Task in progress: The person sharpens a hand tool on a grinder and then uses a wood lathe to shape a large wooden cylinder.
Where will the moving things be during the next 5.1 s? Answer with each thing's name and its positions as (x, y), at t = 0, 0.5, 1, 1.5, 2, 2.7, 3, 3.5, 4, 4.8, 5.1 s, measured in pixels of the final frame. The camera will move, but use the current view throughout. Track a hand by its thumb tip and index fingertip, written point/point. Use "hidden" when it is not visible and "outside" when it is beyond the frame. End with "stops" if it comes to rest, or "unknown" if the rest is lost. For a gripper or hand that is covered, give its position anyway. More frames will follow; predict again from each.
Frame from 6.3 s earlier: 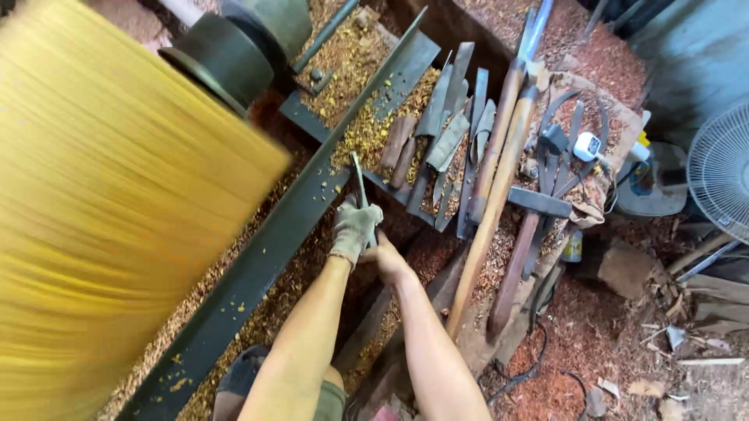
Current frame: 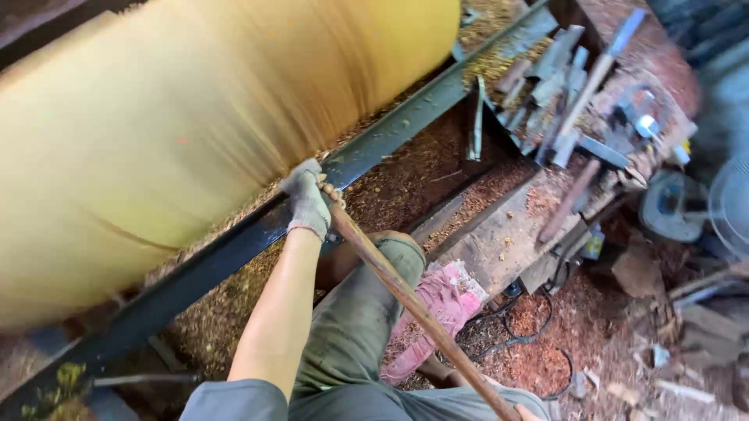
long wooden-handled turning chisel: (408, 298) (404, 305) (398, 309) (396, 309) (397, 305) (403, 303) (403, 299) (404, 295) (406, 292) (409, 289) (411, 287)
left hand: (315, 169)/(317, 182) (304, 180)/(306, 192) (296, 184)/(299, 199) (290, 189)/(294, 203) (300, 188)/(299, 200) (304, 178)/(312, 187) (317, 173)/(321, 181) (324, 168)/(329, 176) (325, 162)/(336, 172) (336, 162)/(342, 167) (353, 158)/(346, 167)

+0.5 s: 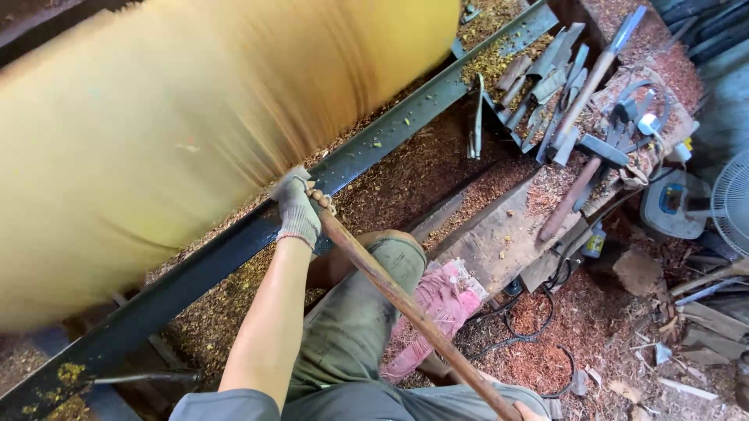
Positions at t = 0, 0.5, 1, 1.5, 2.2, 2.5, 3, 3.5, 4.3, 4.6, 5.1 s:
long wooden-handled turning chisel: (404, 302) (398, 306) (397, 306) (398, 303) (403, 300) (403, 296) (405, 292) (407, 289) (409, 286) stops
left hand: (302, 178)/(305, 190) (295, 181)/(298, 197) (289, 186)/(292, 200) (298, 186)/(298, 197) (302, 175)/(311, 185) (316, 170)/(320, 179) (323, 165)/(328, 173) (324, 159)/(335, 169) (335, 159)/(341, 164) (352, 155)/(345, 164) (345, 152)/(350, 161)

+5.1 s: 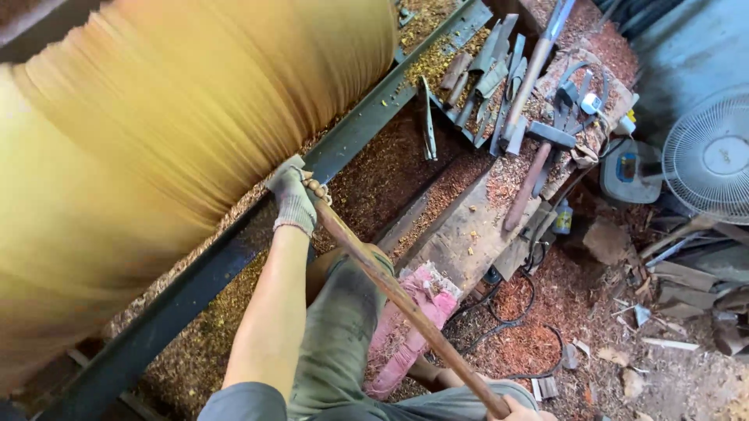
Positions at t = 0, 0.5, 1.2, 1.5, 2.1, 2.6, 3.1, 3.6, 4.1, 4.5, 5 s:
left hand: (301, 168)/(308, 176) (315, 165)/(312, 173) (308, 163)/(313, 167) (310, 159)/(315, 167) (312, 163)/(312, 170) (312, 159)/(316, 167) (314, 154)/(321, 163) (325, 156)/(323, 162) (315, 146)/(316, 161) (313, 162)/(314, 171) (316, 157)/(318, 163)
right hand: (489, 413)/(500, 397) (486, 413)/(491, 399) (484, 412)/(496, 400) (482, 409)/(492, 398) outside/(480, 418) (486, 409)/(495, 402) (483, 410)/(490, 409) (481, 406)/(490, 406) stops

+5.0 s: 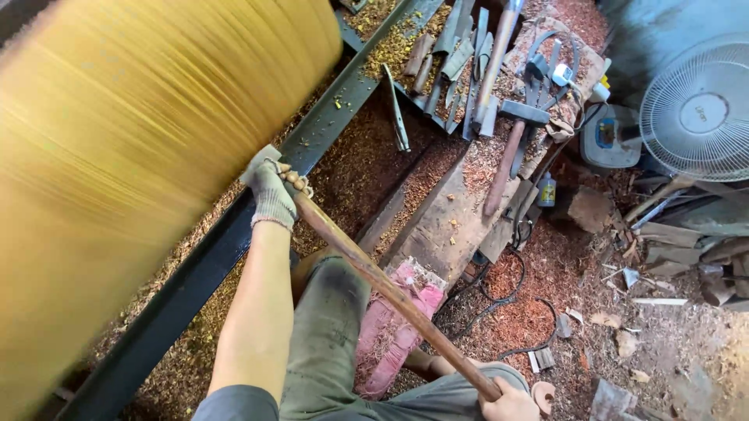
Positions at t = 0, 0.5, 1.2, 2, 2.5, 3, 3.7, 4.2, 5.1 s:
long wooden-handled turning chisel: (374, 274) (374, 274) (378, 268) (376, 272) (373, 278) (371, 288) (373, 282) (368, 289) (364, 294)
left hand: (279, 166)/(282, 172) (280, 167)/(278, 177) (292, 157)/(290, 168) (286, 162)/(284, 173) (277, 173)/(273, 183) (259, 180)/(263, 194) (272, 171)/(278, 179) (266, 183)/(266, 192) (250, 196)/(257, 202)

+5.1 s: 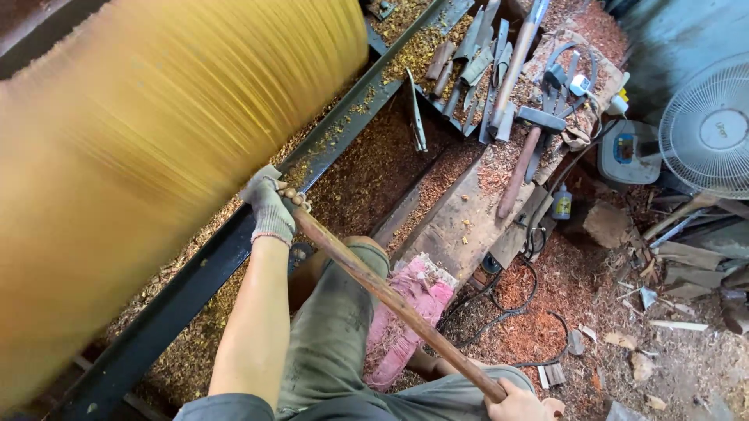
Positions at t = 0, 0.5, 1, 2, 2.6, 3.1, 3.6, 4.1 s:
long wooden-handled turning chisel: (376, 285) (374, 286) (375, 283) (383, 280) (388, 269) (390, 255) (394, 250) (396, 245)
left hand: (274, 182)/(280, 188) (271, 184)/(277, 188) (271, 180)/(278, 188) (290, 172)/(291, 179) (301, 154)/(308, 163) (317, 144)/(318, 150) (326, 135)/(329, 142) (330, 131)/(334, 136)

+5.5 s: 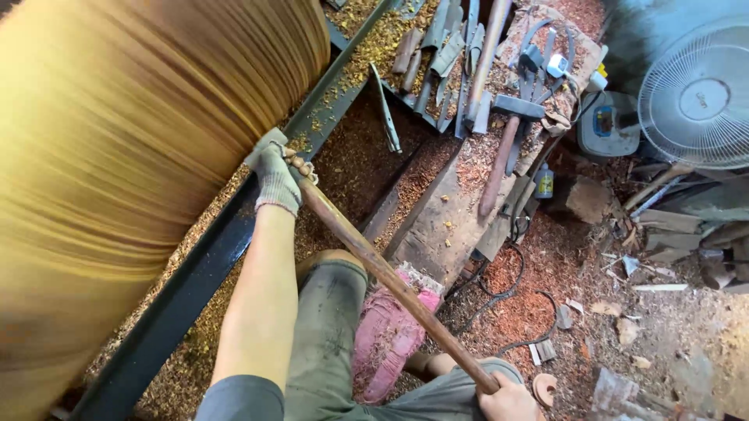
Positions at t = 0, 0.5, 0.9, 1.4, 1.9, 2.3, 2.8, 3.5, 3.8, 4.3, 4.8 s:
left hand: (281, 143)/(289, 154) (288, 144)/(292, 152) (293, 144)/(293, 153) (290, 148)/(291, 155) (282, 151)/(287, 158) (280, 151)/(283, 161) (270, 163)/(272, 169) (291, 143)/(292, 150) (295, 139)/(296, 144) stops

